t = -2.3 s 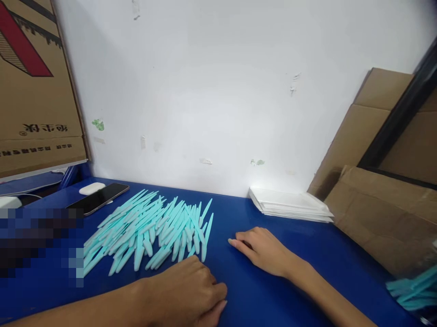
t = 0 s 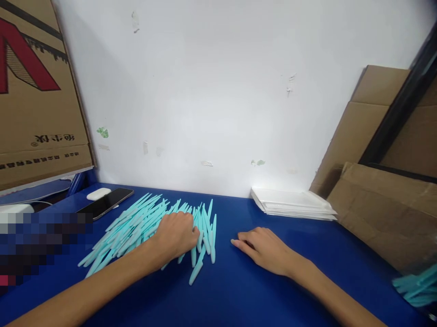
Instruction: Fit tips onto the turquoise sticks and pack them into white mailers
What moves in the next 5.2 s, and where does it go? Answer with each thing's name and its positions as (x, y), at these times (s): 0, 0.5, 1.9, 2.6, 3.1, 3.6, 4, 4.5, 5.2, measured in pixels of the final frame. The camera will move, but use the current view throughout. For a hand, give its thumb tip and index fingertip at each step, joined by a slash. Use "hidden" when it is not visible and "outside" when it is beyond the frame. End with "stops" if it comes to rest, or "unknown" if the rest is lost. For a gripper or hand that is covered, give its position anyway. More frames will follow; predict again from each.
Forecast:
bunch of turquoise sticks: hidden (179, 218) (215, 244) (194, 215) (192, 213) (191, 213) (192, 213) (191, 213) (183, 207)
left hand: (195, 226)/(187, 234) (190, 211)/(184, 222) (223, 239)/(222, 254) (206, 213)/(200, 222) (199, 212)/(198, 219) (198, 214)/(196, 221) (199, 215)/(198, 220) (200, 214)/(197, 222) (195, 202)/(193, 215)
right hand: (235, 239)/(250, 254) (235, 240)/(252, 254) (248, 212)/(230, 225) (232, 227)/(226, 237) (205, 230)/(220, 238) (222, 236)/(232, 248) (222, 230)/(237, 243) (233, 237)/(238, 242) (207, 233)/(215, 239)

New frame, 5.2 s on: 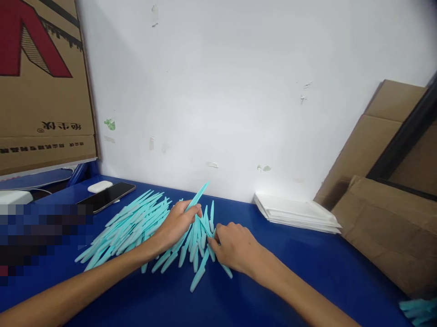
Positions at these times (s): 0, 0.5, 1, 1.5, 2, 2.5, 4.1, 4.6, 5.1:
bunch of turquoise sticks: (189, 208) (191, 208) (190, 208) (191, 208) (198, 221) (197, 223) (188, 217) (197, 224) (205, 226)
left hand: (202, 203)/(199, 217) (203, 205)/(200, 219) (203, 204)/(202, 217) (205, 203)/(204, 221) (212, 203)/(198, 218) (207, 202)/(199, 216) (202, 198)/(196, 217) (206, 224)/(195, 231) (205, 232)/(198, 237)
right hand: (211, 237)/(219, 244) (219, 248)/(227, 255) (225, 230)/(230, 237) (207, 220)/(205, 224) (198, 229)/(202, 240) (196, 228)/(211, 241) (217, 234)/(236, 257) unknown

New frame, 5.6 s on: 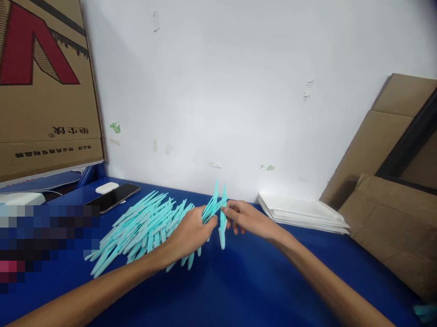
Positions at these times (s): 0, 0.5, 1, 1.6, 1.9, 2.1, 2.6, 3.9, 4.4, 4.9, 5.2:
bunch of turquoise sticks: (207, 214) (208, 216) (210, 216) (215, 229) (218, 231) (219, 229) (216, 230) (222, 243) (226, 248) (225, 245) (224, 242)
white bubble mailer: (302, 208) (302, 208) (302, 208) (302, 208) (302, 208) (302, 208) (302, 208) (302, 208) (302, 208) (299, 207) (299, 200)
left hand: (218, 216)/(219, 226) (218, 211)/(218, 217) (221, 217)/(218, 220) (235, 224)/(222, 251) (234, 223)/(230, 251) (237, 226)/(233, 255) (237, 246)/(230, 248) (240, 246)/(228, 257) (245, 249)/(230, 258) (246, 246)/(233, 267) (244, 242)/(232, 255)
right hand: (222, 210)/(223, 219) (214, 206)/(221, 213) (219, 201)/(224, 220) (232, 184)/(223, 180) (230, 188)/(216, 185) (225, 195)/(213, 189) (207, 215)/(202, 206) (218, 201)/(206, 201) (242, 184)/(229, 189) (282, 210)/(281, 203) (293, 202)/(284, 193)

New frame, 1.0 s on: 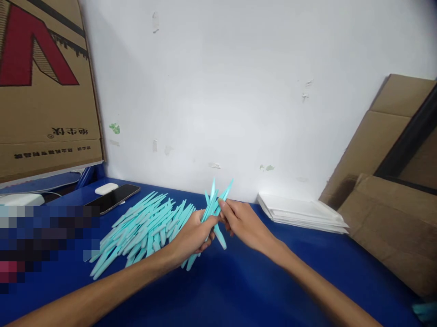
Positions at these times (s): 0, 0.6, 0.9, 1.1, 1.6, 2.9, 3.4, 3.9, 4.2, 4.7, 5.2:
bunch of turquoise sticks: (209, 216) (215, 229) (217, 231) (218, 230) (216, 230) (222, 243) (225, 248) (225, 245) (223, 243) (205, 221) (196, 215)
white bubble mailer: (301, 208) (301, 208) (301, 208) (301, 208) (301, 208) (301, 208) (301, 208) (298, 207) (298, 200) (269, 196) (247, 220)
left hand: (221, 218)/(218, 221) (235, 224)/(221, 251) (233, 224)/(229, 251) (237, 227)/(232, 256) (237, 246)/(229, 248) (239, 246)/(228, 258) (244, 250)/(230, 258) (246, 246)/(232, 267) (243, 242)/(231, 255) (223, 214)/(222, 220) (217, 201)/(216, 205)
right hand: (219, 201)/(223, 221) (231, 185)/(222, 180) (229, 189)/(216, 186) (224, 196)/(212, 189) (206, 216)/(201, 207) (217, 202)/(205, 202) (241, 185)/(229, 189) (281, 210)/(280, 203) (292, 202)/(283, 193) (279, 208)/(264, 206) (261, 230)/(245, 225)

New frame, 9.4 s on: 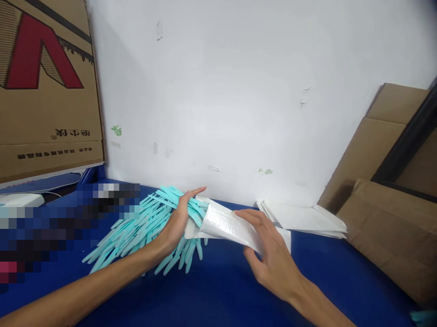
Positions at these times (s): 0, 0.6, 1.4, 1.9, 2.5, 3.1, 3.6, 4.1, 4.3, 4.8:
bunch of turquoise sticks: (182, 203) (190, 204) (191, 208) (215, 194) hidden hidden hidden hidden hidden hidden
white bubble mailer: (237, 229) (233, 235) (237, 228) (249, 223) (273, 219) (241, 258) (222, 273) (226, 278) (226, 276) (222, 279)
left hand: (190, 190)/(204, 189) (211, 200)/(213, 201) (215, 203)/(213, 194) (210, 204)/(215, 195) (216, 208)/(224, 197) (219, 219)/(219, 223) (222, 218)/(224, 212) (224, 222)/(227, 218) (224, 222)/(226, 214) (209, 220)/(217, 222)
right hand: (251, 247)/(234, 216) (241, 252)/(229, 219) (243, 240)/(237, 213) (249, 228)/(250, 204) (269, 214)/(280, 193) (252, 230)/(245, 211) (242, 223)/(239, 218) (242, 227)/(244, 227) (247, 222)/(243, 222) (255, 228)/(240, 228)

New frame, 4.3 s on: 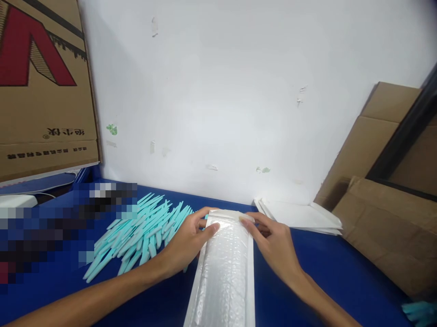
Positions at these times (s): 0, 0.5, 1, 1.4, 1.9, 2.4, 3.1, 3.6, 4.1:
white bubble mailer: (224, 274) (220, 277) (227, 281) (298, 269) (279, 286) (279, 284) (261, 267) stops
left hand: (221, 221)/(223, 212) (206, 219)/(214, 222) (225, 231)/(226, 231) (219, 226)/(225, 233) (217, 226)/(223, 245) (216, 254)/(211, 243) (210, 239)/(190, 236) (212, 224)/(206, 220) (214, 216)/(209, 209)
right hand: (244, 221)/(241, 220) (252, 226)/(238, 227) (250, 248)/(245, 245) (278, 209)/(279, 222) (253, 231)/(245, 227) (251, 271)/(258, 256) (245, 228)/(244, 232) stops

